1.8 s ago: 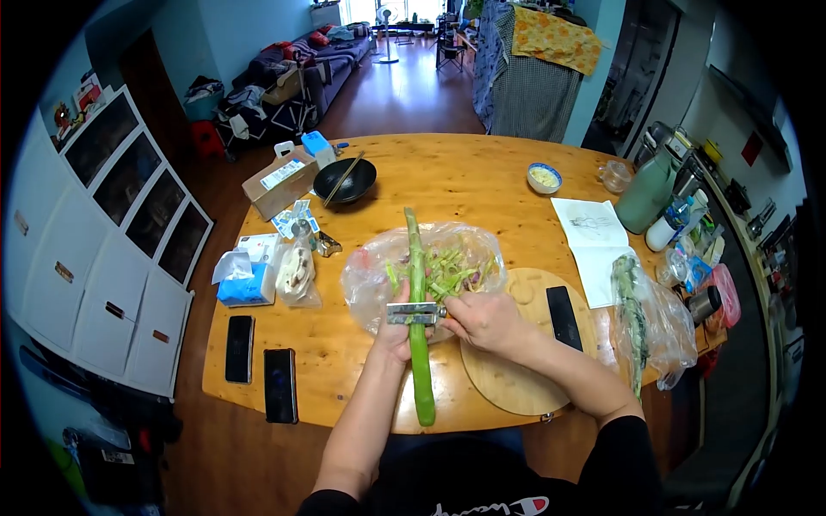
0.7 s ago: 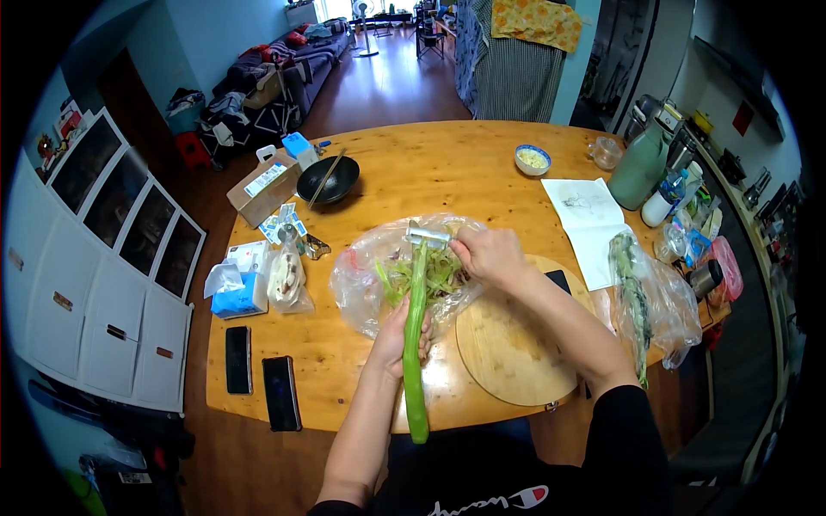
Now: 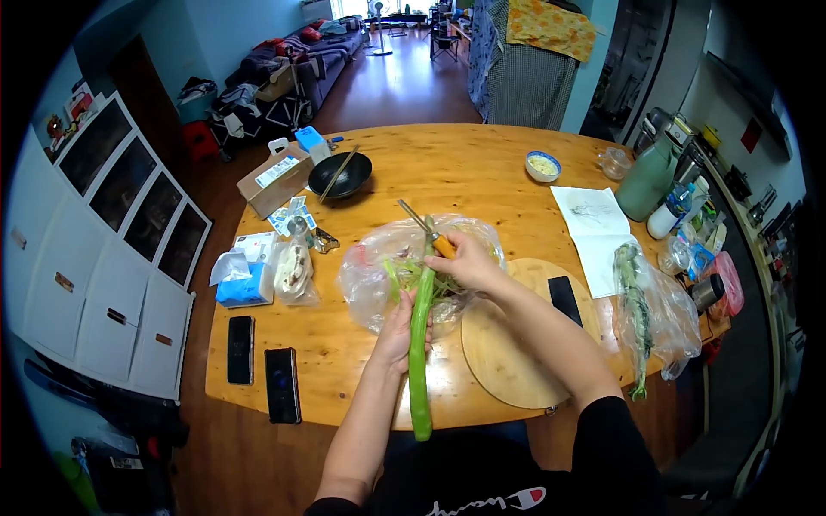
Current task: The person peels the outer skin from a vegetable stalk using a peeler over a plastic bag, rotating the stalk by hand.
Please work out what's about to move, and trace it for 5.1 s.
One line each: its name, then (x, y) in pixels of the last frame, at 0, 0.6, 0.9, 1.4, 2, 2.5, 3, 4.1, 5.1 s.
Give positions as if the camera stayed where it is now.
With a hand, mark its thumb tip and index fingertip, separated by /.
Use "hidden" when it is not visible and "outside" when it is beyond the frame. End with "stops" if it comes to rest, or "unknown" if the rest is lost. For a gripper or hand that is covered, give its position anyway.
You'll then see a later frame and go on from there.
metal peeler with orange handle: (427, 230) (438, 246) (428, 276) (426, 306) (450, 238) (453, 243) (451, 256) (429, 292) (458, 234)
left hand: (401, 290)/(427, 289) (395, 284)/(423, 280) (392, 281)/(422, 300) (402, 291)/(422, 316) (407, 297)/(424, 304) (390, 288)/(413, 274) (381, 271)/(397, 255) (404, 276)/(428, 295) (387, 275)/(413, 287)
right hand: (423, 260)/(434, 255) (448, 270)/(463, 258) (441, 289)/(460, 285) (440, 305)/(456, 302) (459, 240)/(470, 244) (466, 255)/(480, 249) (461, 267)/(477, 260) (442, 295)/(462, 291) (469, 246)/(487, 245)

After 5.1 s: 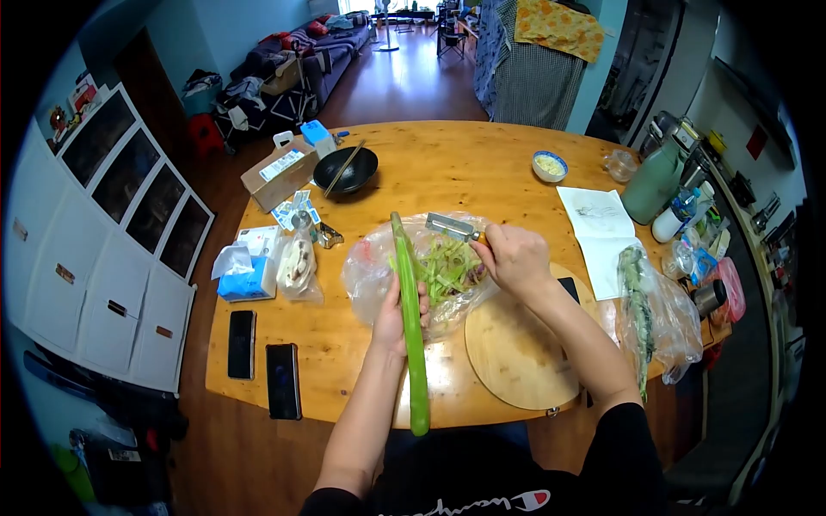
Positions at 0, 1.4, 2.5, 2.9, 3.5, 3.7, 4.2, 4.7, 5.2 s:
metal peeler with orange handle: (465, 232) (431, 309) (434, 309) (445, 276) (470, 227) (468, 232) (452, 253) (465, 230) (433, 297)
left hand: (392, 272)/(418, 285) (399, 268)/(422, 259) (408, 274)/(434, 263) (411, 278)/(430, 264) (401, 274)/(421, 264) (395, 270)/(418, 267) (393, 265)/(410, 254) (394, 259)/(412, 252) (399, 261)/(424, 257)
right hand: (476, 245)/(494, 244) (448, 315)/(466, 308) (450, 310)/(470, 309) (456, 286)/(475, 286) (482, 241)/(498, 240) (479, 245)/(496, 244) (465, 266)/(483, 262) (475, 249)/(494, 247) (450, 302)/(467, 297)

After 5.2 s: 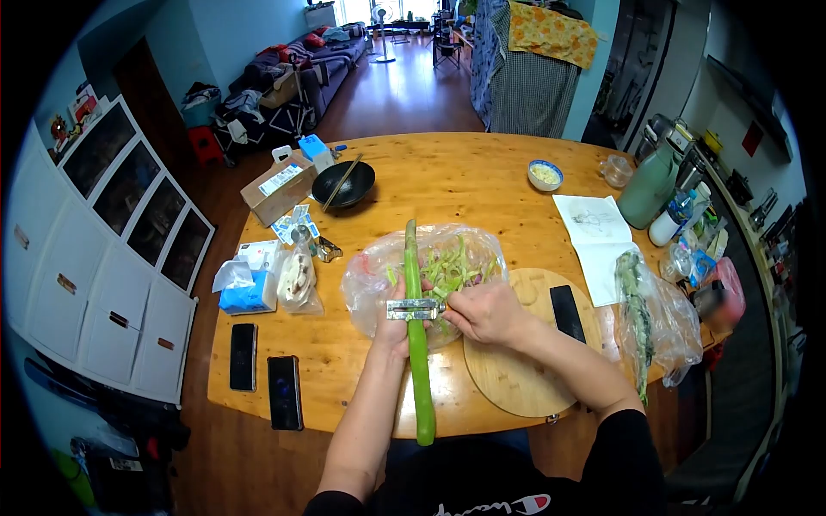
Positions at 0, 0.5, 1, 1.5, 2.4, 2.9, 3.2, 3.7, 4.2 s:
metal peeler with orange handle: (430, 308) (439, 279) (460, 238) (456, 255) (441, 309) (431, 318) (431, 308) (442, 268) (470, 229)
left hand: (396, 274)/(420, 269) (410, 284)/(426, 288) (409, 293)/(421, 279) (382, 285)/(394, 267) (391, 276)/(412, 265) (396, 279)/(417, 264) (400, 285)/(419, 268) (398, 284)/(418, 305) (396, 284)/(417, 284)
right hand: (446, 313)/(464, 308) (453, 284)/(472, 283) (470, 244)/(483, 246) (469, 268)/(485, 264) (454, 317)/(469, 311) (448, 328)/(467, 325) (449, 312)/(469, 312) (455, 276)/(473, 278) (479, 240)/(497, 242)

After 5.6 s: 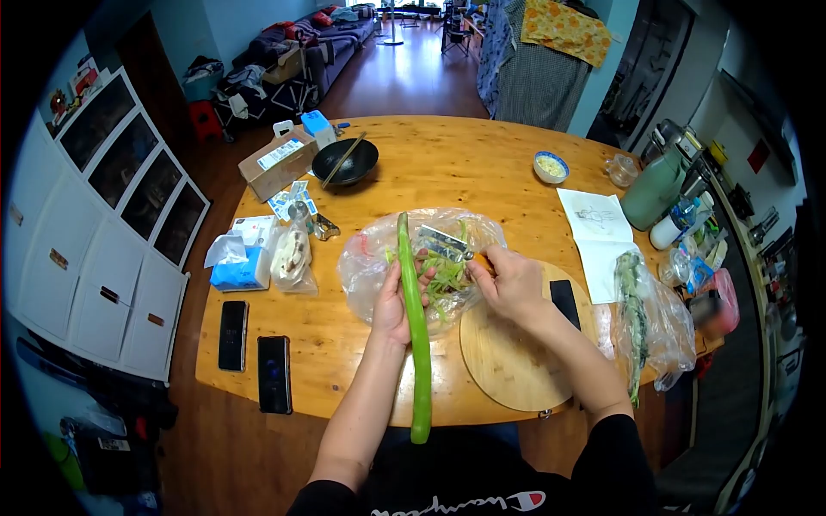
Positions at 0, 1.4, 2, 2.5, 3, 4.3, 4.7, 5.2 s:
metal peeler with orange handle: (461, 249) (432, 291) (430, 297) (461, 221) (434, 243) (427, 321) (432, 361) (436, 339)
right hand: (471, 265)/(486, 264) (449, 299)/(471, 297) (449, 302)/(467, 297) (464, 239)/(484, 236) (429, 268)/(431, 264) (443, 331)/(462, 319) (449, 363)/(469, 350) (453, 347)/(473, 337)

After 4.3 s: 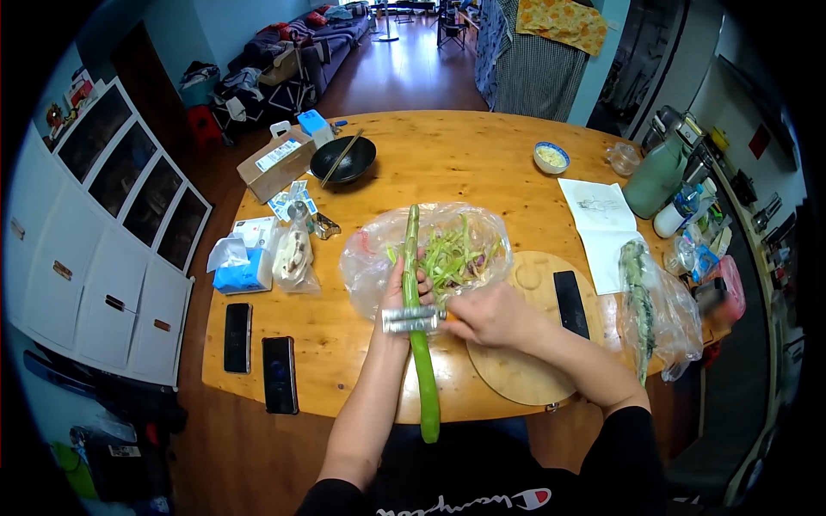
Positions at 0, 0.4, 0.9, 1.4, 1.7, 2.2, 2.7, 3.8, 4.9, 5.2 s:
metal peeler with orange handle: (429, 317) (435, 357) (438, 335) (437, 306) (438, 296) (443, 266) (474, 205) (432, 275) (468, 208) (495, 190)
left hand: (396, 255)/(421, 252) (403, 259)/(424, 253) (406, 259)/(430, 253) (407, 261)/(433, 253) (411, 263)/(432, 253) (413, 268)/(425, 271) (406, 264)/(426, 256) (406, 265)/(424, 268) (400, 264)/(416, 280) (386, 266)/(405, 254)
right hand: (445, 327)/(464, 314) (452, 359)/(472, 346) (457, 343)/(476, 332) (456, 312)/(474, 306) (456, 300)/(475, 295) (456, 274)/(477, 271) (484, 217)/(503, 220) (446, 283)/(466, 281) (478, 218)/(495, 220) (500, 204)/(519, 208)

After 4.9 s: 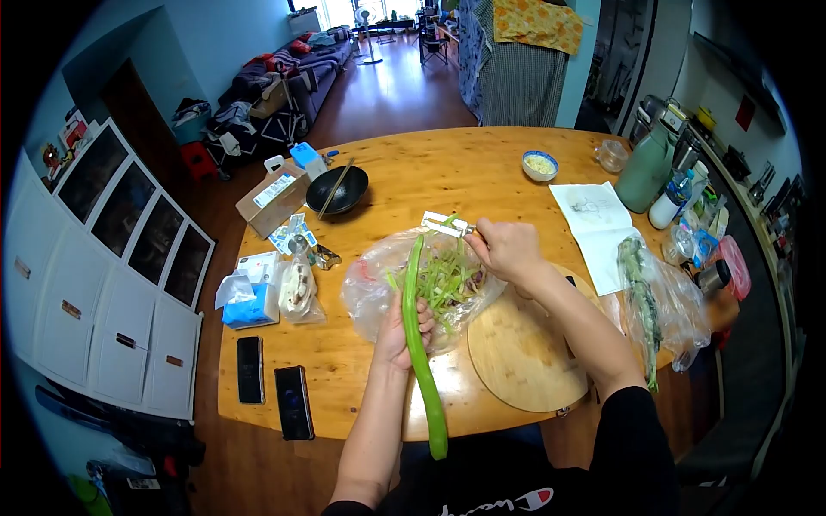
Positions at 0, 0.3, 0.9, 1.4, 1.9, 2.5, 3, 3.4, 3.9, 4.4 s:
metal peeler with orange handle: (460, 228) (483, 209) (431, 274) (451, 252) (425, 318) (427, 283) (451, 224) (456, 228) (447, 250) (461, 229)
left hand: (399, 289)/(415, 303) (386, 292)/(403, 278) (381, 286)/(393, 269) (385, 284)/(401, 273) (390, 281)/(411, 282) (402, 286)/(415, 288) (399, 284)/(417, 290) (388, 284)/(404, 272) (386, 277)/(400, 268) (394, 278)/(407, 268)
right hand: (469, 238)/(486, 237) (489, 221)/(508, 223) (442, 269)/(442, 298) (458, 265)/(474, 272) (441, 324)/(461, 316) (441, 288)/(461, 284) (462, 233)/(476, 232) (469, 240)/(489, 239) (463, 261)/(478, 256) (472, 243)/(491, 242)

